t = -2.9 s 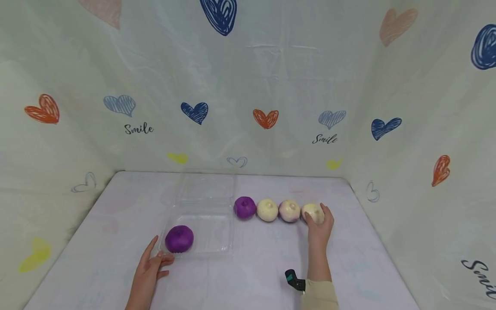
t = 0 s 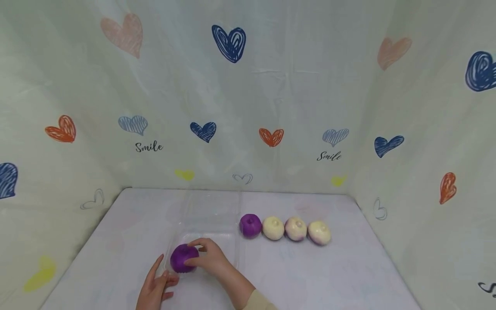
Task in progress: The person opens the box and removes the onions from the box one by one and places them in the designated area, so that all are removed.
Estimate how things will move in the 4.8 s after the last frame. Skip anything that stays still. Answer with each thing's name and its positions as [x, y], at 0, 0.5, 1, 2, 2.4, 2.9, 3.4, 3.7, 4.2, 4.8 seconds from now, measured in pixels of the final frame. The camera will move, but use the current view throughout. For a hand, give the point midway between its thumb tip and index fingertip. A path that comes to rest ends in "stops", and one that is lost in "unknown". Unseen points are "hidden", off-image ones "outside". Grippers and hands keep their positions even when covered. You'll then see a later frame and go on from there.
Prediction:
purple onion: [184, 258] [184, 259] [184, 259] [191, 254] [202, 245] [223, 234] [240, 228] [253, 227] [273, 225] [294, 225]
right hand: [181, 258] [177, 260] [176, 260] [187, 251] [199, 243] [220, 231] [240, 225] [253, 223] [274, 222] [296, 224]

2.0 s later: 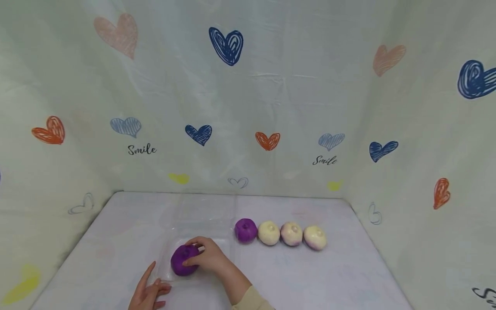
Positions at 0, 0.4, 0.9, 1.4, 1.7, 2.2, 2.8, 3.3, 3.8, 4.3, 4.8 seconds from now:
purple onion: [184, 260] [196, 251] [217, 239] [235, 233] [248, 231] [269, 230] [290, 229] [309, 230] [330, 232] [341, 234] [339, 238]
right hand: [180, 258] [193, 249] [214, 236] [235, 230] [249, 228] [270, 227] [292, 228] [313, 229] [336, 232] [348, 235] [346, 238]

